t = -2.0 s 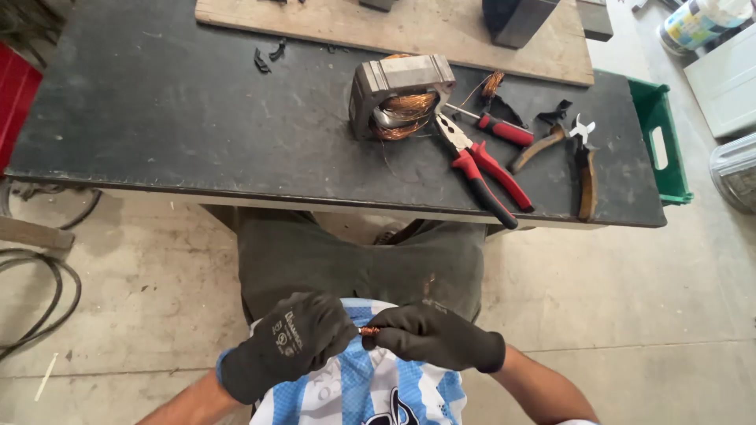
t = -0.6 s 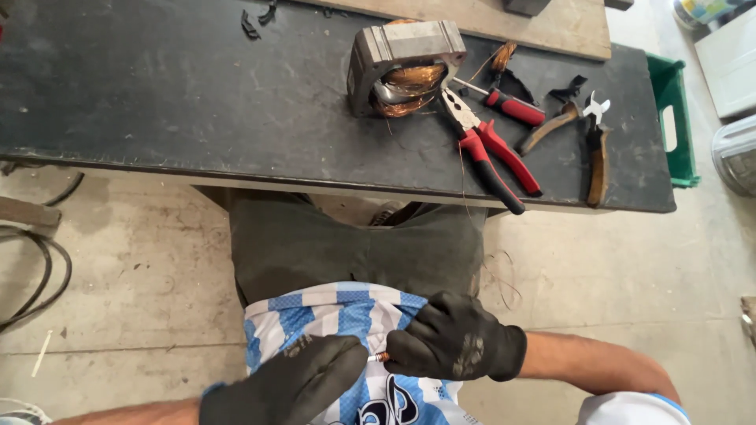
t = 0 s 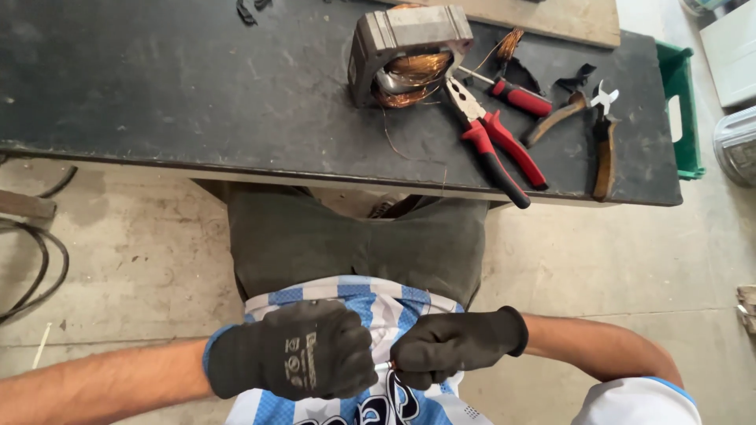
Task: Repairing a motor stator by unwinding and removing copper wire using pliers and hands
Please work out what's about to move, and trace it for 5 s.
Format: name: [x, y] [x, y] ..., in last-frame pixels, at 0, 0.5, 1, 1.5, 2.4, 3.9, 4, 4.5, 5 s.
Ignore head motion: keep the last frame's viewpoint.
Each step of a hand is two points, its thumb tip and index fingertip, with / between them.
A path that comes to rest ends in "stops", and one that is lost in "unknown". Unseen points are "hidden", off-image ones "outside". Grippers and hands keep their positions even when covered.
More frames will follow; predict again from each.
coiled copper wire: [393, 365] [394, 320] [399, 347] [396, 341] hidden hidden hidden hidden [406, 316]
long silver bolt: [383, 366] [381, 321] [389, 348] [380, 342] [386, 344] [392, 355] [387, 374] [392, 340] [386, 306]
left hand: [369, 371]/[354, 361] [364, 316]/[347, 353] [367, 337]/[365, 342] [356, 340]/[339, 372] [362, 339]/[348, 365] [363, 337]/[375, 342] [365, 359]/[368, 361] [365, 350]/[346, 364] [365, 300]/[362, 310]
right hand: [407, 359]/[436, 377] [392, 308]/[408, 296] [406, 340]/[438, 362] [394, 335]/[411, 322] [402, 347]/[407, 337] [408, 350]/[406, 383] [408, 365]/[425, 387] [407, 343]/[403, 331] [420, 327]/[392, 333]

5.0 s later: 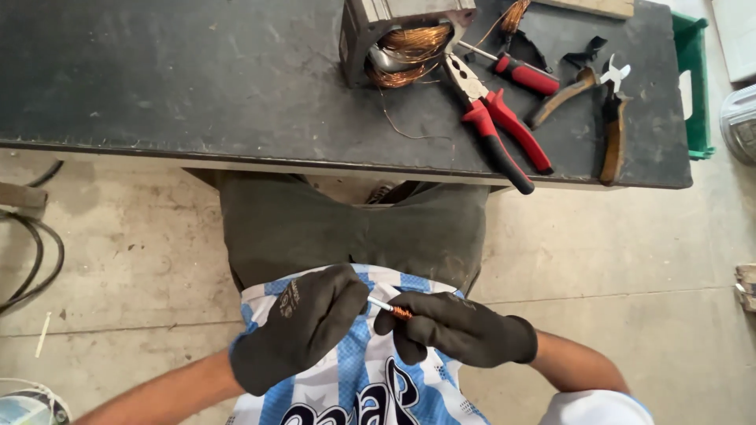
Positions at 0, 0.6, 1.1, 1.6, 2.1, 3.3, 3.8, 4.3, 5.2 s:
coiled copper wire: [402, 313] [403, 331] [417, 353] [408, 300] [399, 303] [414, 299] [392, 290] [370, 280] [350, 261]
long silver bolt: [380, 303] [390, 287] [410, 322] [387, 289] [383, 286] [429, 308] [429, 292] hidden hidden
left hand: [359, 298]/[355, 308] [382, 271]/[407, 277] [413, 317]/[424, 313] [392, 290]/[402, 287] [378, 279]/[386, 270] [404, 306]/[408, 281] [407, 302]/[405, 282] [414, 349]/[426, 335] [402, 303]/[399, 302]
right hand: [415, 325]/[387, 330] [419, 337]/[391, 290] [419, 363]/[394, 307] [408, 315]/[396, 293] [416, 309]/[391, 289] [396, 313]/[422, 304] [467, 302]/[436, 295] [435, 377]/[403, 373] [440, 333]/[429, 335]

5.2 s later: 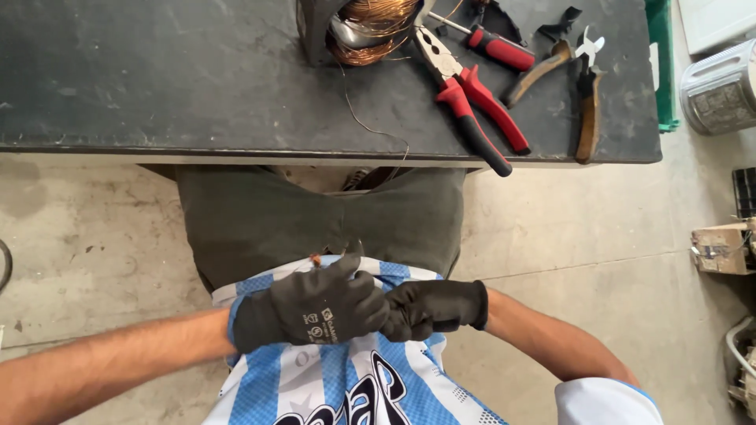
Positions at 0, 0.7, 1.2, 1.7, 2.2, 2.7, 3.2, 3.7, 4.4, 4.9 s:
coiled copper wire: [317, 260] hidden hidden [321, 247] [296, 238] [307, 285] [341, 285] [380, 285] [384, 328] [376, 307]
long silver bolt: hidden [363, 290] [367, 280] [367, 267] [367, 254] [367, 242] [383, 255] [396, 271] [408, 324] [404, 304]
left hand: [372, 302]/[369, 301] [349, 285]/[341, 283] [347, 280]/[338, 284] [357, 298]/[350, 297] [358, 274]/[344, 279] [362, 242]/[359, 259] [367, 255]/[354, 254] [371, 303]/[391, 283] [380, 329]/[384, 337] [374, 317]/[367, 293]
right hand: [411, 330]/[400, 333] [382, 300]/[373, 292] [384, 295]/[375, 281] [383, 324]/[368, 336] [362, 314]/[364, 309] [378, 252]/[377, 231] [415, 258]/[396, 239] [437, 275]/[422, 261] [436, 305]/[423, 292] [434, 310]/[421, 311]

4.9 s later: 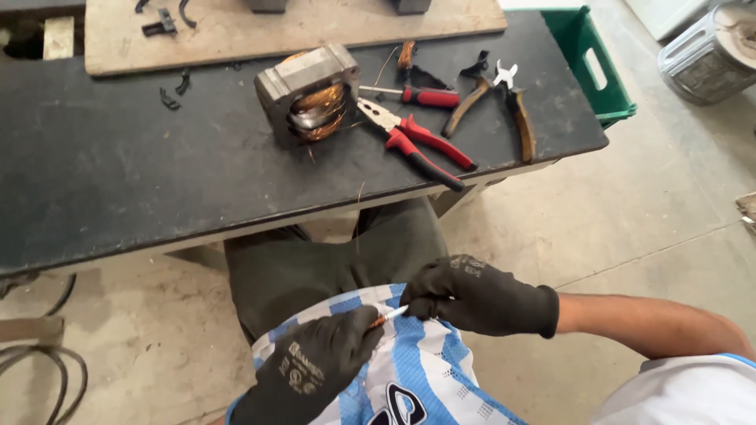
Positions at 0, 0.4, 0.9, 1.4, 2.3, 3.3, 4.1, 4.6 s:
coiled copper wire: [377, 322] [368, 332] [362, 330] [363, 335] stops
left hand: [377, 331]/[365, 312] [366, 344]/[369, 332] [368, 343]/[362, 320] [368, 346]/[365, 327] stops
right hand: [423, 310]/[413, 314] [410, 313]/[402, 295] [417, 317]/[412, 316] [423, 303]/[426, 322] [427, 318]/[416, 311] [425, 312]/[419, 316] [421, 312]/[420, 321] [422, 320]/[413, 317]

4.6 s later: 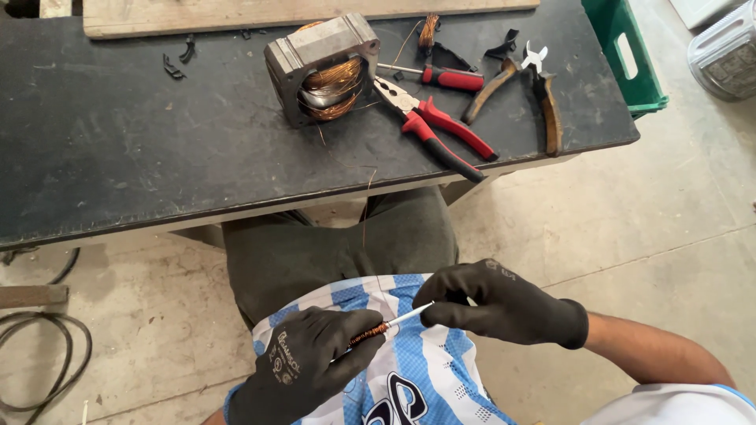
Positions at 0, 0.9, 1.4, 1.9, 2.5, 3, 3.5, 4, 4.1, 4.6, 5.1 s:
coiled copper wire: [371, 333] [368, 334] [367, 335] [366, 336] [369, 335] [368, 332] [367, 337] [359, 349] [358, 347] hidden hidden
long silver bolt: [409, 315] [407, 314] [405, 314] [404, 316] [407, 314] [404, 315] [404, 319] [403, 338] [402, 331] [396, 303] [392, 304]
left hand: [378, 343]/[373, 323] [375, 345]/[372, 327] [376, 347]/[372, 326] [374, 346]/[372, 329] [376, 344]/[372, 327] [370, 342]/[367, 323] [388, 341]/[382, 324] [381, 355]/[385, 345] [380, 351]/[383, 341] [381, 318]/[370, 306] [373, 322]/[373, 311]
right hand: [433, 318]/[423, 314] [432, 316]/[428, 304] [434, 312]/[425, 312] [433, 317]/[425, 307] [428, 319]/[421, 314] [430, 313]/[421, 310] [428, 326]/[418, 310] [428, 325]/[425, 312] [426, 326]/[422, 305] [419, 301]/[417, 289] [417, 303]/[411, 286]

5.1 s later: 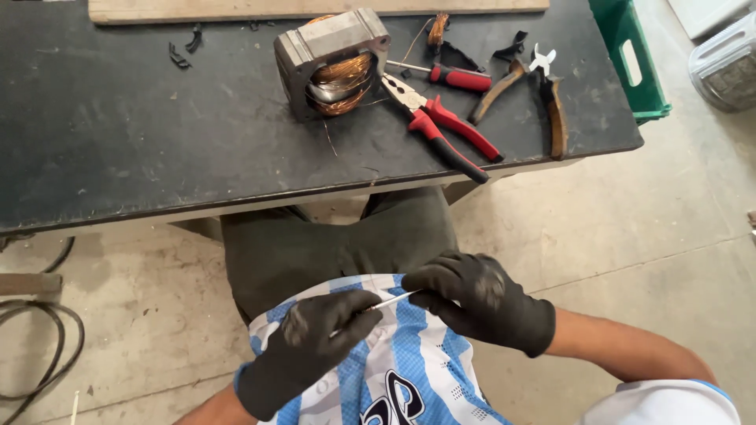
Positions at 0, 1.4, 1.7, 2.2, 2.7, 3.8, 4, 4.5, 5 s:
coiled copper wire: hidden [277, 298] hidden hidden hidden hidden [312, 316] [343, 309] [351, 318]
long silver bolt: [393, 300] [386, 308] [386, 313] [383, 317] [436, 282] [451, 87] stops
left hand: [373, 318]/[372, 308] [367, 318]/[364, 300] [363, 329]/[370, 325] [363, 316]/[362, 299] [313, 353]/[318, 358] [281, 298]/[303, 307] [301, 317]/[306, 294] [334, 331]/[329, 317] [326, 340]/[331, 336]
right hand: [417, 300]/[411, 283] [416, 292]/[436, 323] [411, 300]/[413, 286] [410, 309]/[427, 332] [468, 297]/[469, 297] [308, 337]/[289, 288] [325, 329]/[310, 304] [350, 322]/[340, 296] [353, 326]/[342, 306]

